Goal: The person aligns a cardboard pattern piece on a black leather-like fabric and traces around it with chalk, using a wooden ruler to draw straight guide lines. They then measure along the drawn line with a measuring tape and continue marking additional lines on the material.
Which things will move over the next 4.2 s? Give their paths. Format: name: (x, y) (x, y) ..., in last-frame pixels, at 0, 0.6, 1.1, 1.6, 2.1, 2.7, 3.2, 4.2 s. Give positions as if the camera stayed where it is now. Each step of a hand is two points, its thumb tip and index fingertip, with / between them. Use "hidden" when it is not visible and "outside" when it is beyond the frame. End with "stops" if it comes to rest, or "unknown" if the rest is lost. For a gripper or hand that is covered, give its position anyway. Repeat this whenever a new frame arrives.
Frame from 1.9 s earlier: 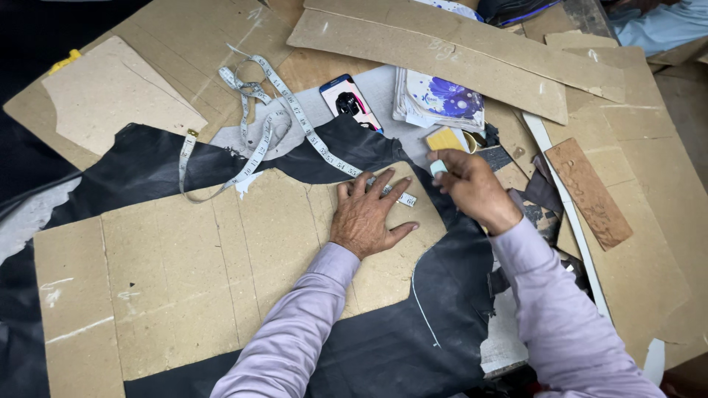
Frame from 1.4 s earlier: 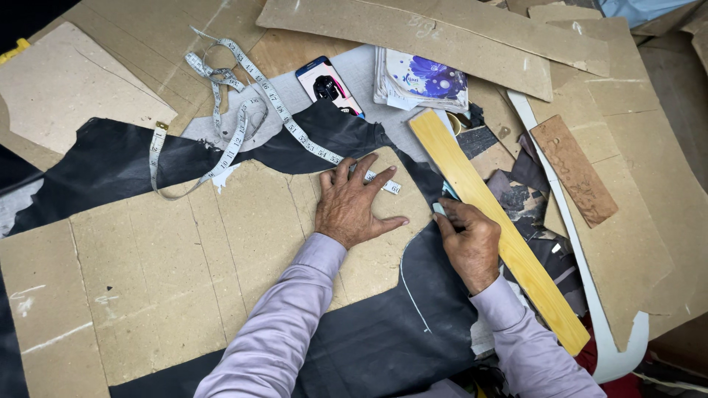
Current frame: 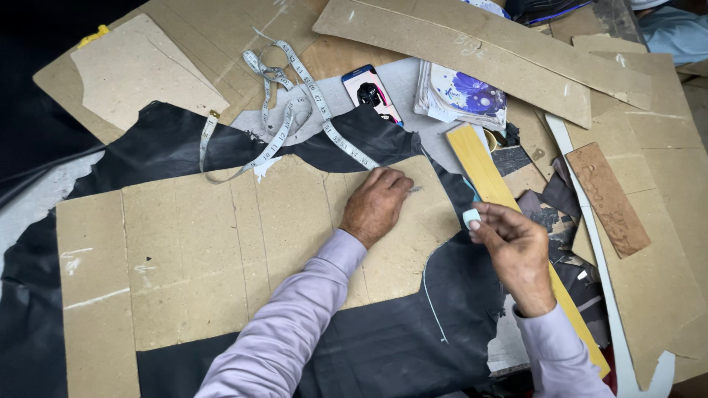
light blue tailor's chalk: (471, 218) (352, 210) (305, 188) (248, 160) (275, 177) (384, 175) (329, 188) (24, 221)
white measuring tape: (282, 97) (263, 85) (268, 92) stops
left hand: (406, 194)/(409, 186) (238, 179)/(233, 152) (284, 243)/(264, 194) (273, 236)/(254, 188) (273, 238)/(254, 192) (292, 240)/(273, 197) (279, 248)/(260, 196) (71, 286)/(22, 272)
right hand: (473, 226)/(475, 206) (356, 216)/(350, 199) (306, 194)/(299, 181) (244, 163)/(242, 148) (274, 181)/(270, 169) (388, 178)/(377, 172) (336, 193)/(326, 184) (23, 223)/(13, 213)

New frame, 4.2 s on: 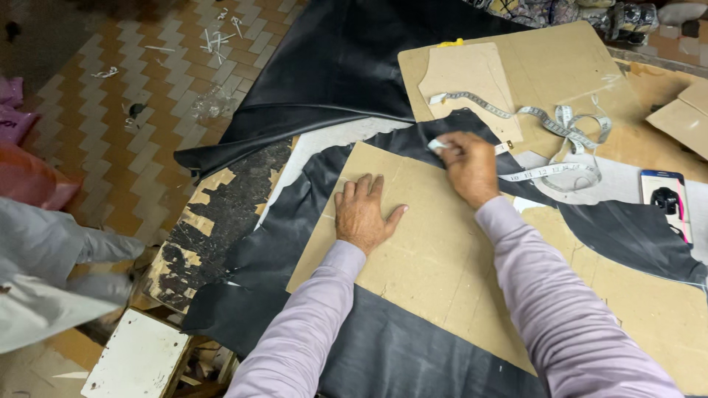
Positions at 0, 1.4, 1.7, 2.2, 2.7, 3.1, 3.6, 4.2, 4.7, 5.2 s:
light blue tailor's chalk: (437, 145) (464, 161) (435, 142) (512, 119) (442, 140) (516, 133) (394, 133) (472, 166) (574, 198) (493, 170)
white measuring tape: (564, 133) (564, 133) (564, 133) (566, 132) (552, 108) (556, 120) stops
left hand: (406, 207)/(379, 175) (406, 208)/(381, 179) (407, 207)/(382, 177) (408, 201)/(383, 172) (407, 196)/(382, 167) (405, 195)/(381, 167) (408, 195)/(383, 166) (414, 202)/(388, 172) stops
right hand: (434, 146)/(436, 135) (464, 166)/(463, 158) (427, 139)/(429, 132) (513, 108)/(518, 99) (442, 139)/(442, 128) (515, 132)/(519, 124) (392, 132)/(389, 121) (474, 170)/(471, 162) (582, 203)/(577, 195) (495, 176)/(492, 165)

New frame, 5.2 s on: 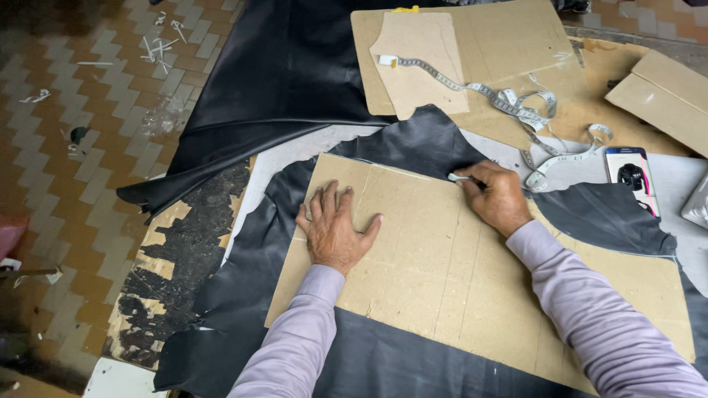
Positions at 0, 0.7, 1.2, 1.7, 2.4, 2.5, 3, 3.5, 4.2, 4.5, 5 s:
light blue tailor's chalk: (458, 177) (308, 143) (399, 225) (421, 276) (282, 272) (250, 266) (237, 263) (253, 225) (284, 147) (337, 236) (347, 240)
rectangular cardboard strip: (301, 254) (301, 254) (301, 254) (301, 254) (301, 254) (301, 254) (301, 254) (301, 254) (301, 254) (291, 251) (309, 226)
left hand: (379, 219)/(349, 190) (365, 214)/(334, 186) (353, 222)/(326, 195) (268, 281)/(272, 264) (285, 328)/(277, 303) (283, 325)/(278, 299) (285, 312)/(280, 288) (289, 301)/(285, 279) (290, 299)/(284, 275) (274, 361)/(250, 309) (279, 326)/(256, 288)
right hand: (461, 183)/(457, 171) (305, 144)/(299, 134) (402, 228)/(396, 214) (428, 282)/(423, 268) (292, 274)/(277, 269) (260, 269)/(242, 266) (252, 260)/(231, 263) (265, 225)/(248, 224) (302, 153)/(286, 146) (340, 238)/(336, 231) (348, 244)/(346, 237)

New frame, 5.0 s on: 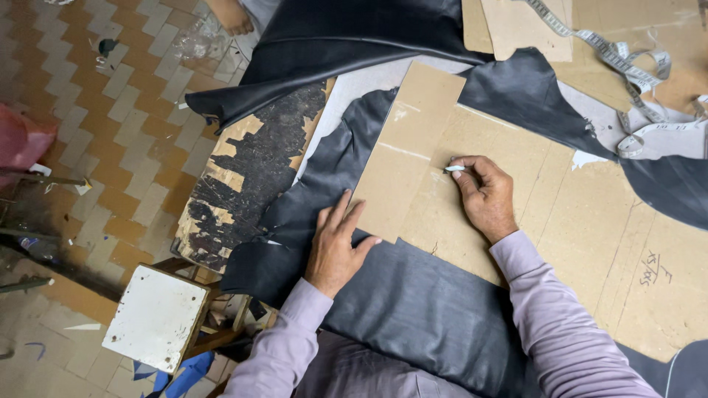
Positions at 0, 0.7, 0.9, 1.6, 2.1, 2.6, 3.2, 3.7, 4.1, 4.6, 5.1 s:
light blue tailor's chalk: (455, 168) (418, 201) (416, 201) (411, 205) (405, 210) (406, 209) (433, 223) (408, 258) (376, 243) (427, 239) (377, 235)
rectangular cardboard strip: (407, 151) (403, 145) (402, 144) (401, 145) (399, 145) (400, 145) (420, 158) (415, 161) (389, 149) (387, 143) (389, 140)
left hand: (376, 240)/(360, 201) (336, 221)/(319, 159) (327, 222)/(317, 158) (340, 214)/(307, 163) (341, 215)/(320, 170) (340, 217)/(337, 177) (361, 229)/(374, 209) (357, 236)/(370, 219) (329, 210)/(341, 198) (334, 198)/(344, 187) (354, 178)/(376, 125)
right hand: (455, 172)/(454, 165) (420, 202)/(418, 200) (416, 199)/(416, 197) (409, 208)/(411, 204) (405, 212)/(405, 208) (407, 212)/(406, 203) (433, 229)/(432, 213) (413, 264)/(418, 250) (378, 249)/(380, 238) (424, 242)/(427, 237) (379, 238)/(381, 228)

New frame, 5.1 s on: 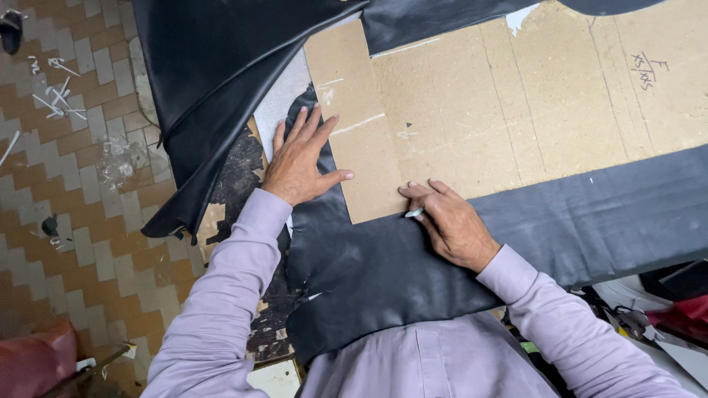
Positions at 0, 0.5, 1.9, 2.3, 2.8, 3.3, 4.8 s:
yellow wooden ruler: outside outside outside outside outside (596, 164) (567, 176)
rectangular cardboard strip: (355, 122) (357, 121) (354, 126) (369, 117) stops
left hand: (353, 178)/(335, 118) (354, 180)/(336, 119) (367, 178)/(352, 115) (388, 172)/(372, 106) (404, 169)/(405, 110) (420, 188)/(426, 152) (386, 221)/(400, 192)
right hand: (418, 214)/(413, 204) (416, 210)/(412, 203) (463, 215)/(462, 230) outside outside (601, 170)/(598, 117) (680, 154)/(690, 129)

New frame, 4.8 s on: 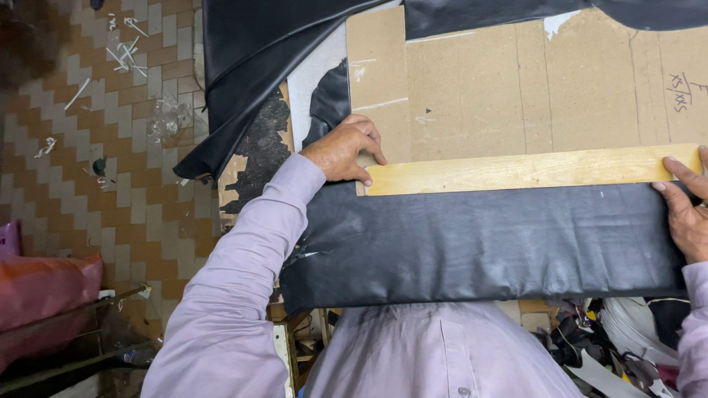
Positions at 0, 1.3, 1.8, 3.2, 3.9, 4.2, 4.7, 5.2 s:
yellow wooden ruler: (533, 170) (524, 166) (523, 167) (575, 169) (548, 167) (553, 166) (557, 163) (554, 157)
left hand: (367, 189)/(384, 164) (363, 188)/(380, 165) (366, 190)/(385, 164) (378, 194)/(415, 169) (383, 191)/(418, 164) (375, 187)/(417, 162) (373, 183)/(418, 159) (369, 182)/(409, 160)
right hand: (649, 168)/(662, 145) (655, 169)/(673, 144) (656, 168)/(669, 144) outside outside outside outside (568, 222)/(546, 213)

